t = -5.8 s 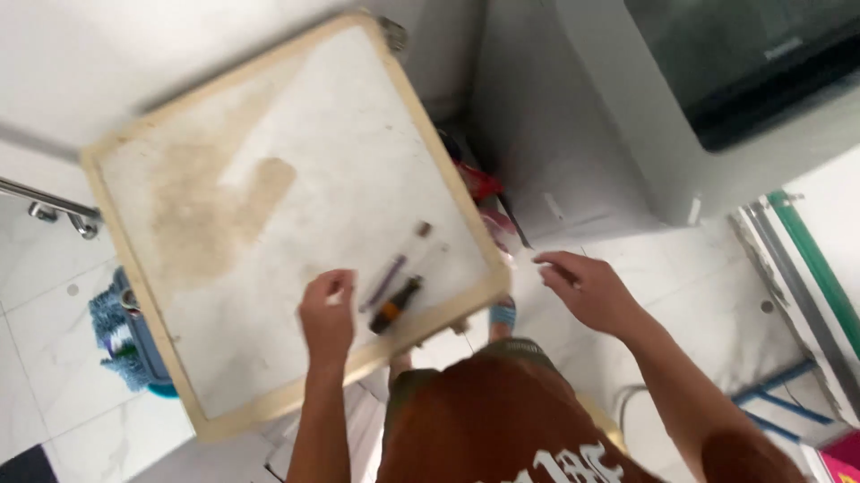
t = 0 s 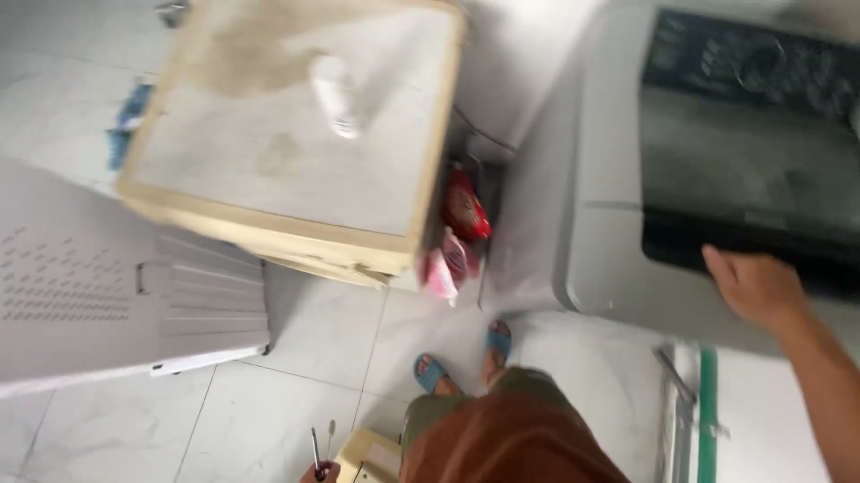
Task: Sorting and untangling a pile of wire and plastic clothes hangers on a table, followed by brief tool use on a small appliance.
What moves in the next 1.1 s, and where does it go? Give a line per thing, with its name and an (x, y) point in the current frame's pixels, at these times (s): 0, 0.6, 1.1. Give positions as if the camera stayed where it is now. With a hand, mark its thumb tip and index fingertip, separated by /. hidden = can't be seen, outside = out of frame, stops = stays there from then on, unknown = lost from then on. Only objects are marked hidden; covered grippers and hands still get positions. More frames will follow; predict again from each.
black and orange screwdriver: (318, 463) (328, 386) (322, 188)
purple toothbrush: (329, 449) (332, 367) (309, 168)
left hand: (340, 461)/(336, 464) (351, 376)/(359, 367) (329, 172)/(337, 172)
right hand: (705, 254)/(713, 278) (660, 230)/(666, 252) (338, 218)/(329, 188)

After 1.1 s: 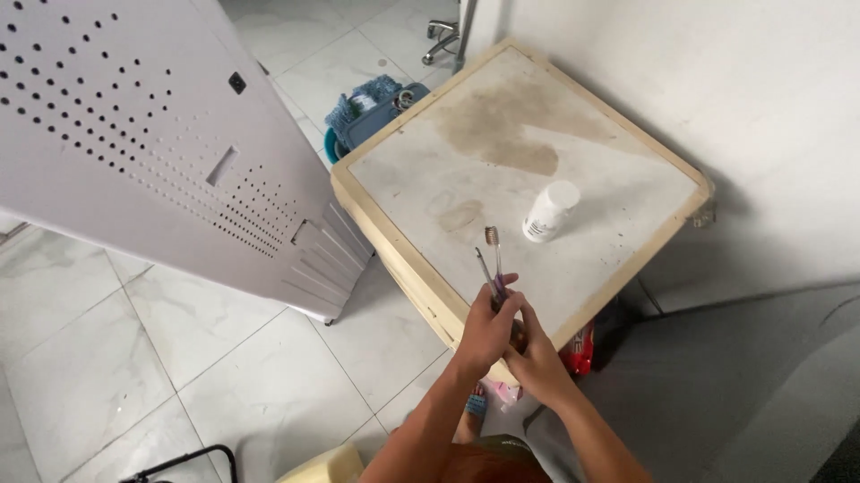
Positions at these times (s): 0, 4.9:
black and orange screwdriver: (497, 295) outside
left hand: (516, 293)/(518, 289) outside
right hand: (495, 333)/(500, 294) outside

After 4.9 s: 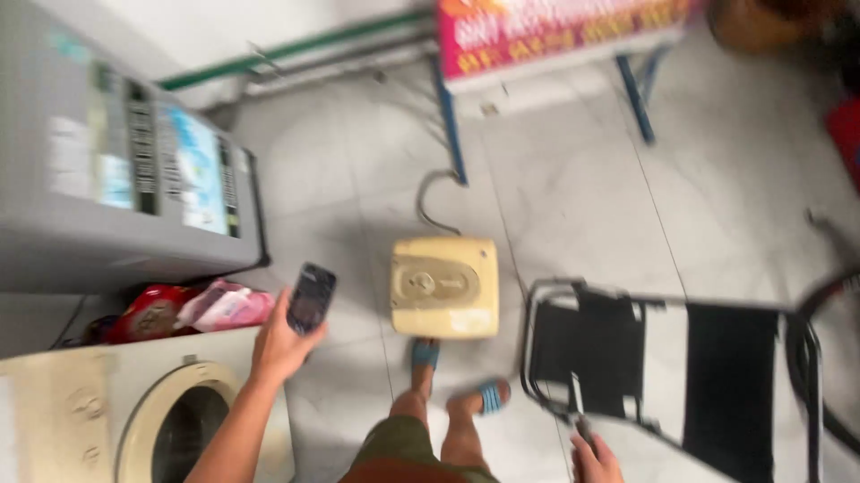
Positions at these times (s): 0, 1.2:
black and orange screwdriver: (585, 429) outside
black smartphone: (310, 298) outside
left hand: (326, 330)/(291, 289) outside
right hand: (557, 414)/(560, 423) outside

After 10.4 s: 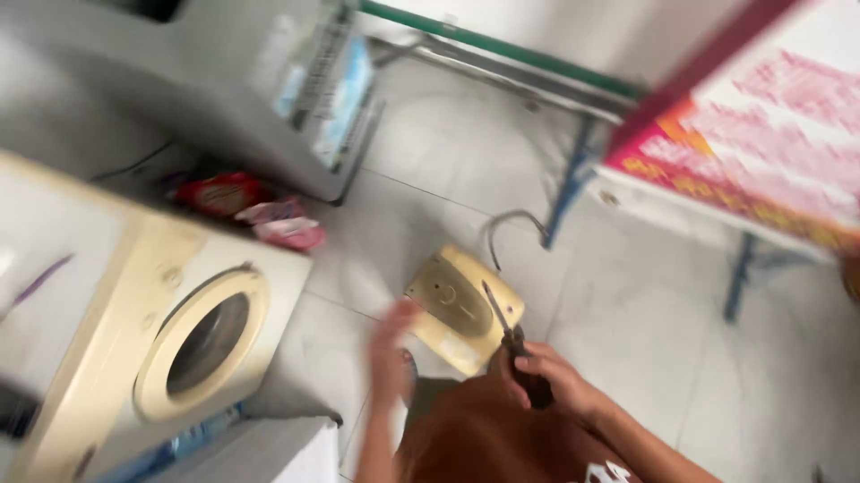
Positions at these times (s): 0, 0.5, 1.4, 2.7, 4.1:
black and orange screwdriver: (516, 349) (455, 362) (390, 350) (428, 385) (492, 355)
left hand: (403, 328)/(414, 307) (362, 329)/(379, 319) (318, 409)/(330, 393) (382, 419)/(377, 431) (402, 397)/(410, 388)
right hand: (513, 359)/(523, 392) (470, 365)/(473, 385) (405, 366)/(375, 348) (426, 372)/(431, 394) (504, 358)/(499, 364)

